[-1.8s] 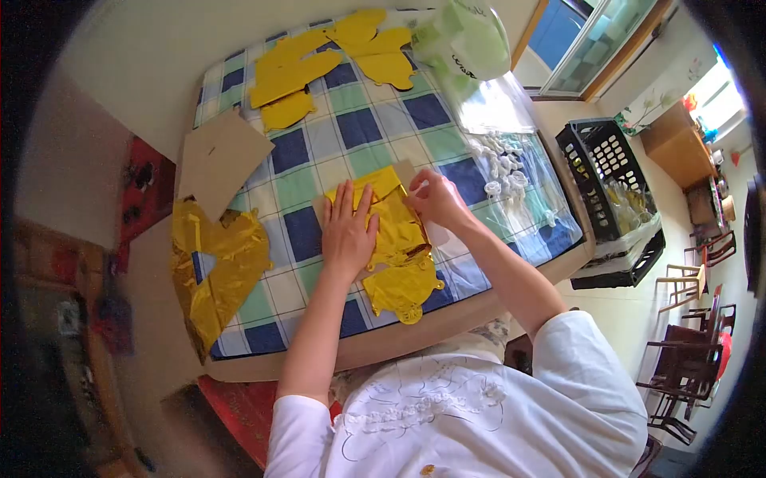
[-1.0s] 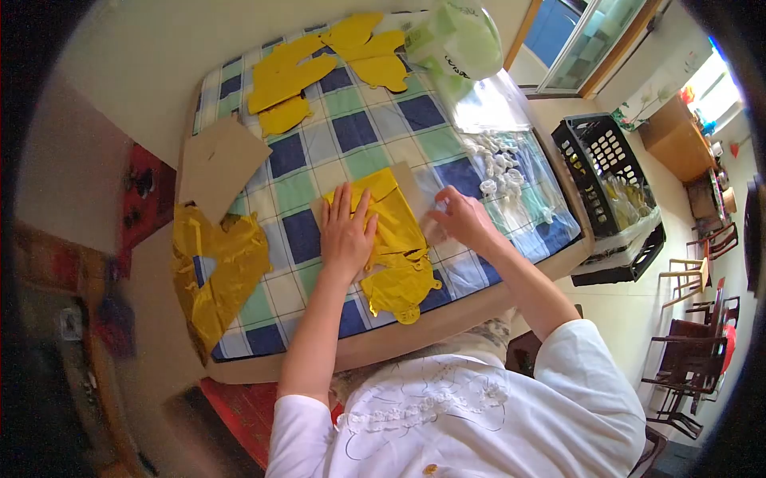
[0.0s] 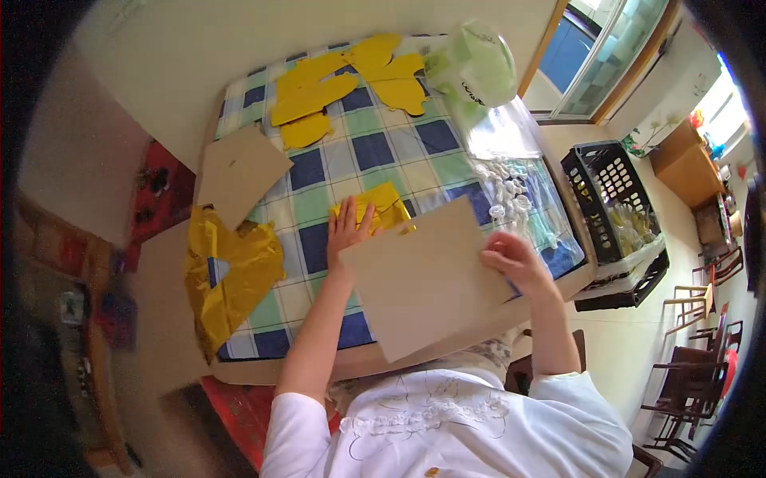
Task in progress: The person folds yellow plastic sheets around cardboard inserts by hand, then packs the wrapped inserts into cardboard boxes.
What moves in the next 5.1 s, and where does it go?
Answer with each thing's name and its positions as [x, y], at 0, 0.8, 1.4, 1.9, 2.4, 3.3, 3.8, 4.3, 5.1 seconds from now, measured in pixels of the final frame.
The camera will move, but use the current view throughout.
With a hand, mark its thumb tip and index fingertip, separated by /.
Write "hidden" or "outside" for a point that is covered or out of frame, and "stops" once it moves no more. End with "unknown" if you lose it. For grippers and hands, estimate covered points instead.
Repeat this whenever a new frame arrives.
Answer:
gold-yellow foil sheet: [377, 215] [372, 223] [374, 232] [376, 226] [370, 207] [368, 208] [372, 218] stops
brown cardboard sheet: [425, 280] [400, 287] [408, 308] [403, 304] [396, 284] [398, 284] [414, 308] stops
left hand: [378, 230]/[369, 204] [359, 252]/[356, 235] [385, 297]/[387, 282] [360, 196]/[356, 198] [338, 190]/[343, 176] [341, 217]/[349, 214] [348, 220]/[353, 220] [344, 219]/[355, 212] [341, 222]/[351, 206]
right hand: [480, 259]/[481, 252] [400, 286]/[386, 262] [390, 265]/[379, 242] [390, 265]/[379, 242] [387, 249]/[379, 226] [375, 248]/[365, 228] [385, 264]/[380, 246] [359, 233]/[363, 219] [361, 230]/[367, 228]

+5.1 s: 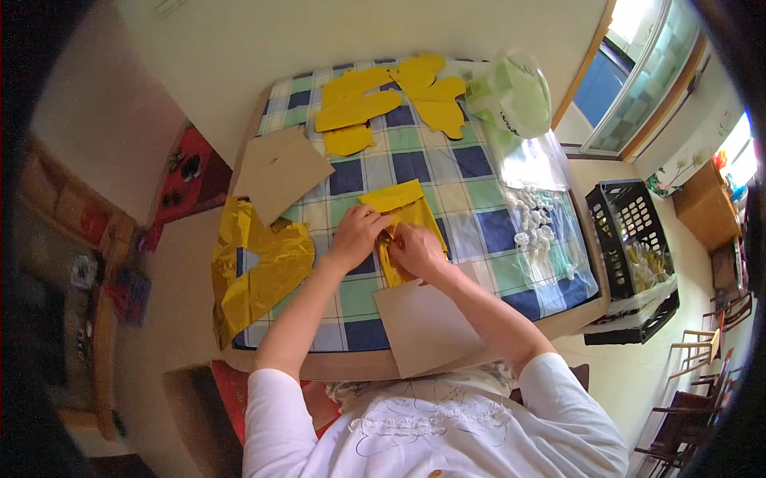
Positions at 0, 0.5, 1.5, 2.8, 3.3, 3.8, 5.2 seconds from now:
left hand: [376, 231]/[388, 218] [371, 217]/[375, 213] [371, 246]/[384, 229] [372, 246]/[389, 231] [370, 247]/[384, 233] [373, 247]/[386, 233] [387, 247]/[385, 235]
right hand: [393, 241]/[400, 240] [394, 239]/[401, 239] [395, 243]/[393, 230] [409, 263]/[395, 243] [418, 259]/[399, 242] [416, 261]/[398, 248] [445, 244]/[447, 237]

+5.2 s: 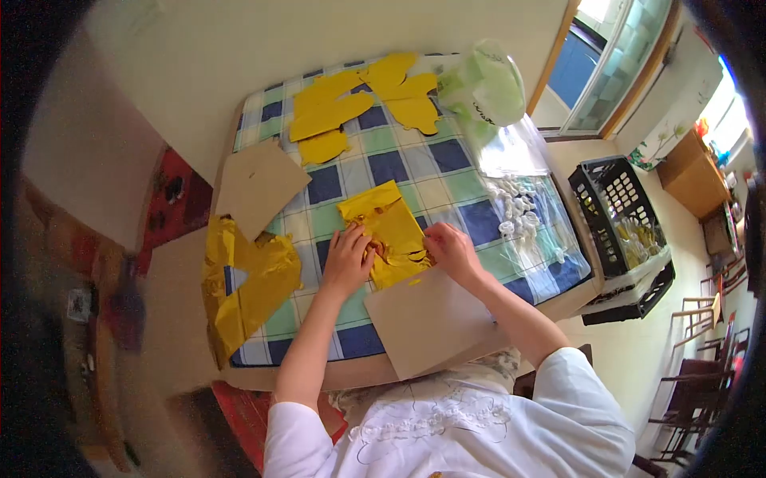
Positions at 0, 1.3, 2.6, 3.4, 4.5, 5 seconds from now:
gold-yellow foil sheet: [387, 235] [378, 219] [378, 216] [378, 219] [389, 236] [404, 264]
brown cardboard sheet: [431, 318] [401, 282] [404, 279] [402, 284] stops
left hand: [371, 250]/[368, 238] [372, 251]/[367, 239] [371, 257]/[369, 239] [367, 242]/[343, 221] [368, 254]/[363, 248] [365, 265]/[369, 260]
right hand: [429, 241]/[430, 234] [423, 227]/[425, 223] [411, 269]/[405, 246] [409, 272]/[402, 251] [424, 265]/[416, 243] [435, 260]/[428, 236]

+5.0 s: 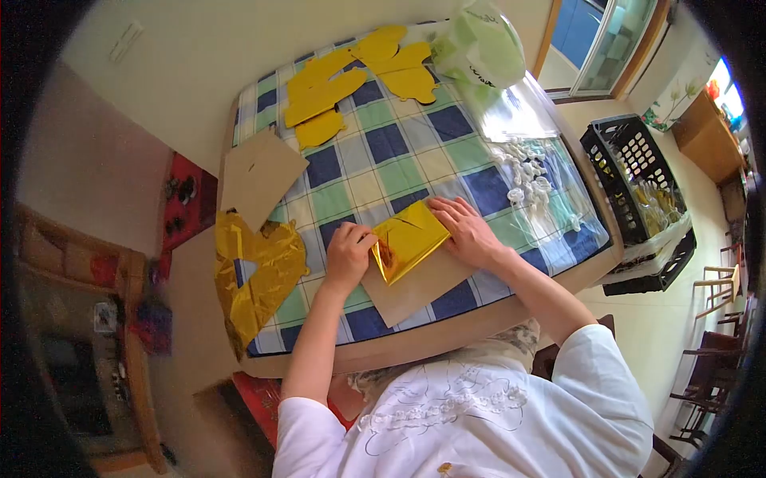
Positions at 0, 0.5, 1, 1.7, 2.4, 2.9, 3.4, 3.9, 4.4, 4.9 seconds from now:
left hand: [368, 245]/[372, 240] [421, 247]/[418, 218] [420, 256]/[420, 226] [353, 229]/[348, 231] [402, 288]/[394, 265] [395, 306]/[380, 270] [377, 271]/[371, 265] [369, 254]/[370, 257] [380, 257]/[382, 262] [382, 270]/[379, 275]
right hand: [441, 234]/[431, 209] [447, 243]/[435, 214] [429, 225]/[416, 201] [424, 240]/[409, 215] [399, 230]/[394, 215] [397, 239]/[387, 223] [397, 244]/[384, 229] [393, 244]/[384, 225] [390, 248]/[385, 227] [387, 256]/[385, 226]

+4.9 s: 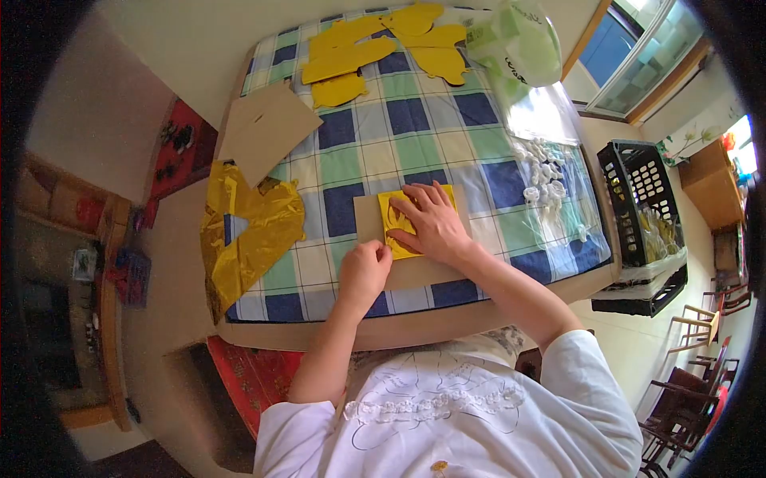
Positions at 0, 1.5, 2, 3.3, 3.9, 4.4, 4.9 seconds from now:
left hand: [386, 247]/[381, 252] [396, 273]/[397, 252] [426, 220]/[419, 191] [438, 240]/[434, 200] [436, 236]/[433, 197] [440, 242]/[434, 198] [441, 246]/[434, 200]
right hand: [394, 233]/[397, 200] [394, 189]/[392, 174] [417, 243]/[408, 220] [449, 185]/[449, 167] [470, 268]/[448, 238] [480, 278]/[463, 255] [453, 222]/[445, 199]

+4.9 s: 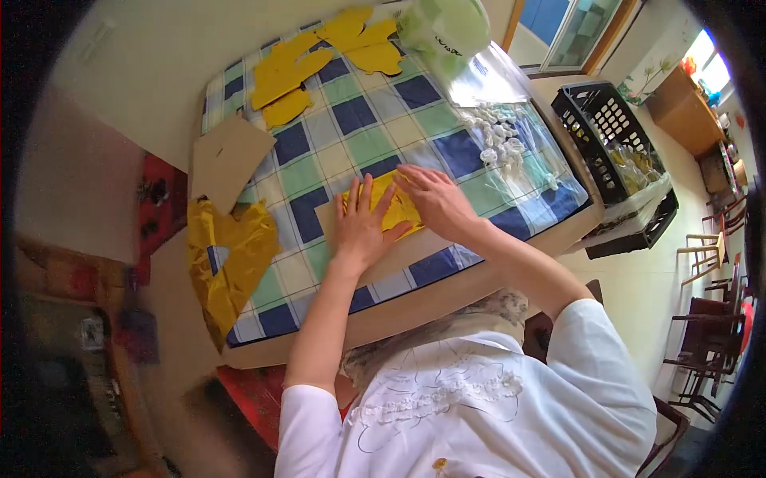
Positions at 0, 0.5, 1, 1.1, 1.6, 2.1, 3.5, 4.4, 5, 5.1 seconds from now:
gold-yellow foil sheet: [383, 210] [381, 209] [384, 210] [385, 210] [383, 212] [383, 210] [370, 198] [369, 199] [374, 189] [374, 189]
brown cardboard sheet: [382, 226] [382, 226] [382, 226] [384, 227] [450, 224] [392, 123] [378, 188] stops
left hand: [409, 227]/[391, 185] [409, 227]/[391, 183] [412, 230]/[390, 184] [412, 231]/[391, 185] [409, 231]/[389, 184] [409, 231]/[389, 186] [387, 206]/[355, 171] [372, 227]/[381, 195] [368, 202]/[376, 187] [363, 197]/[372, 186]
right hand: [414, 201]/[401, 181] [439, 252]/[424, 229] [461, 242]/[447, 228] [446, 222]/[445, 213] [491, 203]/[495, 204] [445, 125]/[444, 122] [387, 177]/[381, 155] [388, 176]/[382, 153] [447, 192]/[427, 174] [442, 216]/[415, 205]

